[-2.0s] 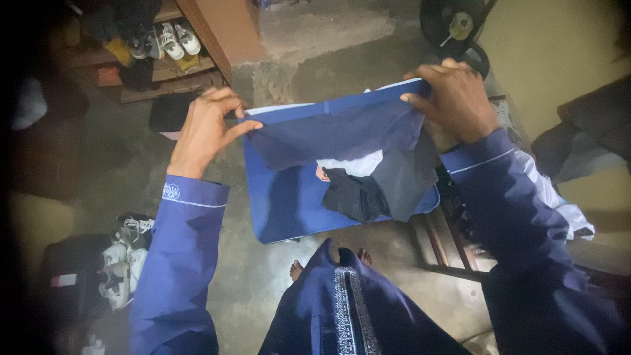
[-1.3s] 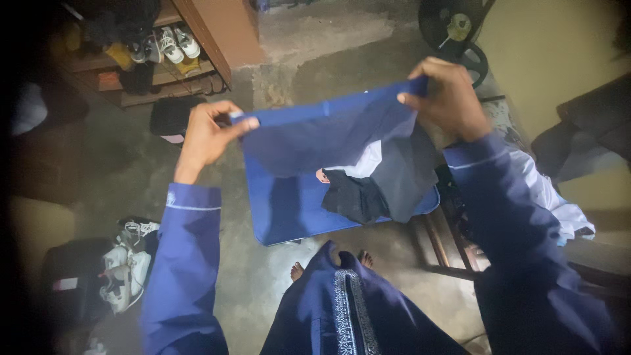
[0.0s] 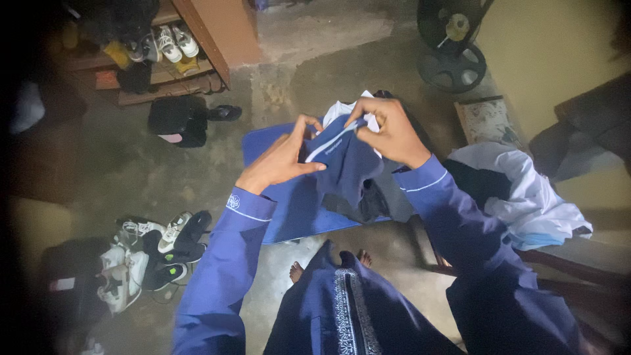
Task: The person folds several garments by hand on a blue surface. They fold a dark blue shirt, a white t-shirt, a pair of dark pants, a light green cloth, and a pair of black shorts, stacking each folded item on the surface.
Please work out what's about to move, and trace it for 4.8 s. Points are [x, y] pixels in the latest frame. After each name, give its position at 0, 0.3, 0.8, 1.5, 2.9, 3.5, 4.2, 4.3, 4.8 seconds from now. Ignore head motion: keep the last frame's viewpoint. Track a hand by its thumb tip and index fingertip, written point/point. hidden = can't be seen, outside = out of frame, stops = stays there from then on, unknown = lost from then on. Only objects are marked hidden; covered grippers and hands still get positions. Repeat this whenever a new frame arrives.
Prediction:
dark blue boxer briefs: [343, 160] [341, 144] [323, 152] [340, 157] [320, 141] [315, 144] [320, 165] [322, 165] [304, 163]
left hand: [320, 169]/[315, 130] [308, 150]/[300, 123] [295, 145]/[283, 134] [340, 144]/[325, 136] [310, 147]/[299, 131] [304, 148]/[278, 108] [323, 145]/[316, 145] [312, 147]/[316, 145] [287, 172]/[284, 174]
right hand: [360, 132]/[353, 126] [366, 117]/[363, 112] [364, 122]/[361, 117] [345, 119]/[346, 108] [345, 158]/[346, 116] [344, 140]/[348, 130] [314, 178]/[313, 158] [325, 158]/[325, 155] [328, 152]/[331, 144]

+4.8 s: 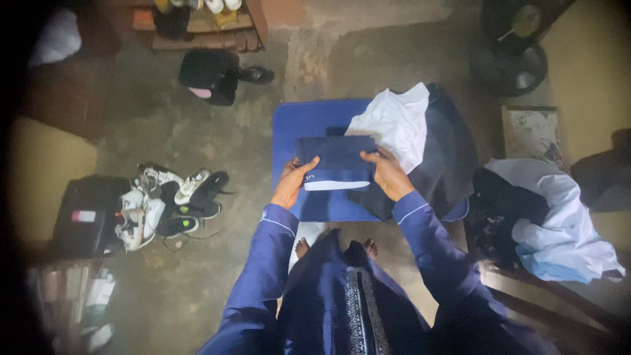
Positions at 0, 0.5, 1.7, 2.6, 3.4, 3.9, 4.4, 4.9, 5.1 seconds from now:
dark blue boxer briefs: [336, 162] [312, 150] [298, 108] [305, 155] stops
white t-shirt: [394, 126] [394, 126] [394, 126] [382, 133] [403, 137] [385, 171] [341, 138] [378, 125] [381, 115]
left hand: [314, 164]/[309, 164] [299, 167]/[288, 163] [306, 158]/[299, 134] [371, 164]/[365, 156] [409, 70]/[396, 57] [403, 107]/[394, 107] [224, 31]/[221, 26] [241, 93]/[229, 74] [201, 58]/[207, 49]
right hand: [363, 154]/[366, 145] [330, 164]/[348, 151] [305, 150]/[310, 129] [391, 164]/[388, 145] [437, 158]/[441, 113] [438, 180]/[453, 143] [453, 163]/[455, 144] [526, 108]/[543, 91] [552, 101]/[566, 89]

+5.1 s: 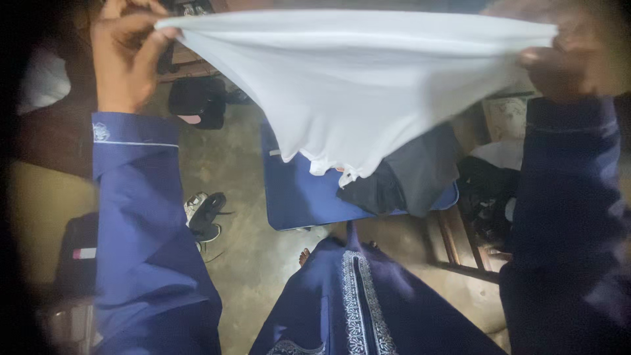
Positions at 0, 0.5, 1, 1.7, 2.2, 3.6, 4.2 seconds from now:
white t-shirt: [345, 84] [336, 107] [365, 99] [338, 104] [279, 119] [337, 97] [354, 109]
left hand: [171, 37]/[176, 29] [178, 49]/[179, 46] [325, 146]/[323, 129] [250, 72]/[239, 86] [242, 57]/[250, 78] [253, 78]/[257, 76] [261, 137]/[253, 126]
right hand: [492, 47]/[504, 36] [484, 44]/[506, 22] [413, 122]/[412, 124] [435, 51]/[425, 50] [390, 82]/[383, 82] [436, 39]/[433, 31] [422, 48]/[438, 37]

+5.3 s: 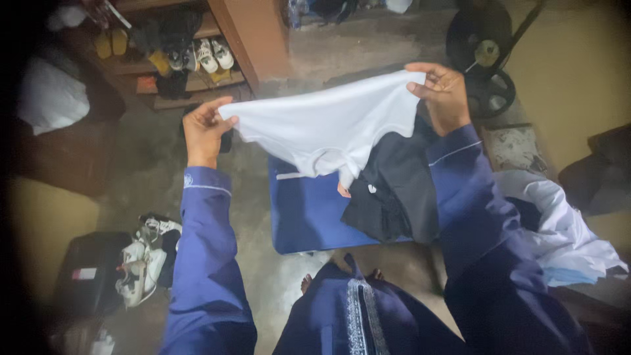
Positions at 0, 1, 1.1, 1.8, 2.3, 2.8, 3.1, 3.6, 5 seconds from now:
white t-shirt: [325, 123] [320, 125] [321, 128] [319, 132] [327, 154] [323, 160] [319, 164] [337, 146] [323, 154]
left hand: [238, 122]/[229, 100] [225, 120]/[218, 101] [225, 121]/[218, 105] [296, 126]/[289, 127] [324, 135]/[319, 103] [322, 125]/[308, 121] [323, 136]/[316, 115] [318, 158]/[321, 151] [308, 160]/[298, 150]
right hand: [408, 89]/[408, 69] [408, 97]/[407, 72] [404, 93]/[403, 76] [339, 111]/[340, 105] [328, 125]/[326, 113] [343, 127]/[348, 106] [326, 148]/[322, 131] [367, 109]/[352, 110] [336, 149]/[345, 136]

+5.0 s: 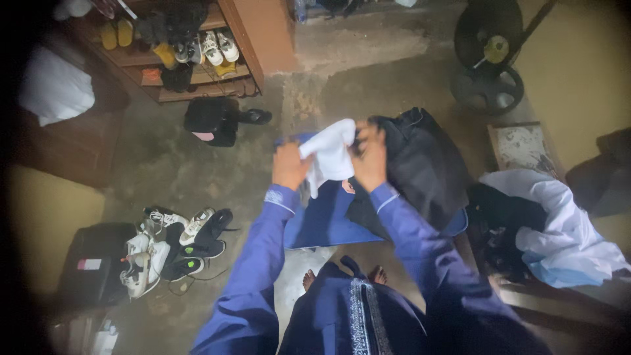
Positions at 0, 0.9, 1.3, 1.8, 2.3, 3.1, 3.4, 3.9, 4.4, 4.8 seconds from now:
white t-shirt: [328, 153] [306, 194] [294, 180] [298, 181] [299, 177] [300, 201] stops
dark pants with beige waistband: [422, 166] [422, 166] [422, 166] [422, 166] [422, 166] [418, 149] [401, 155] [397, 157] [416, 153] [444, 124]
left hand: [311, 156]/[302, 146] [300, 202]/[296, 208] [292, 195]/[289, 190] [289, 197]/[284, 185] [298, 209]/[293, 186] [385, 159]/[386, 148] [386, 176]/[379, 169] [368, 169]/[357, 169] [417, 145]/[404, 129] [449, 134]/[439, 105]
right hand: [341, 146]/[350, 133] [335, 199]/[333, 198] [323, 197]/[324, 190] [325, 190]/[336, 182] [319, 208]/[312, 183] [389, 161]/[393, 152] [392, 193]/[398, 163] [459, 145]/[464, 129] [411, 184]/[440, 146] [477, 121]/[505, 99]

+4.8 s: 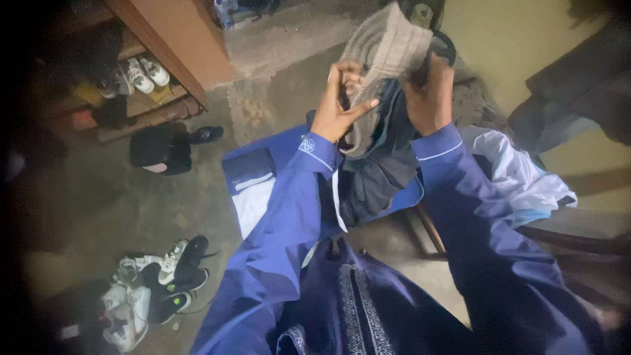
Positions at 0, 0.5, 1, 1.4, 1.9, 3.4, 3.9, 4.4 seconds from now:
dark pants with beige waistband: [385, 94] [362, 133] [376, 144] [387, 157] [357, 162] [373, 87] [334, 100] [301, 111]
left hand: [376, 98]/[360, 72] [351, 113]/[345, 102] [353, 142]/[342, 127] [336, 150]/[341, 137] [324, 124]/[330, 117] [279, 79]/[262, 44] unknown
right hand: [404, 80]/[422, 53] [386, 121]/[392, 74] [414, 128]/[399, 109] [433, 144]/[419, 123] [400, 201]/[385, 181] unknown

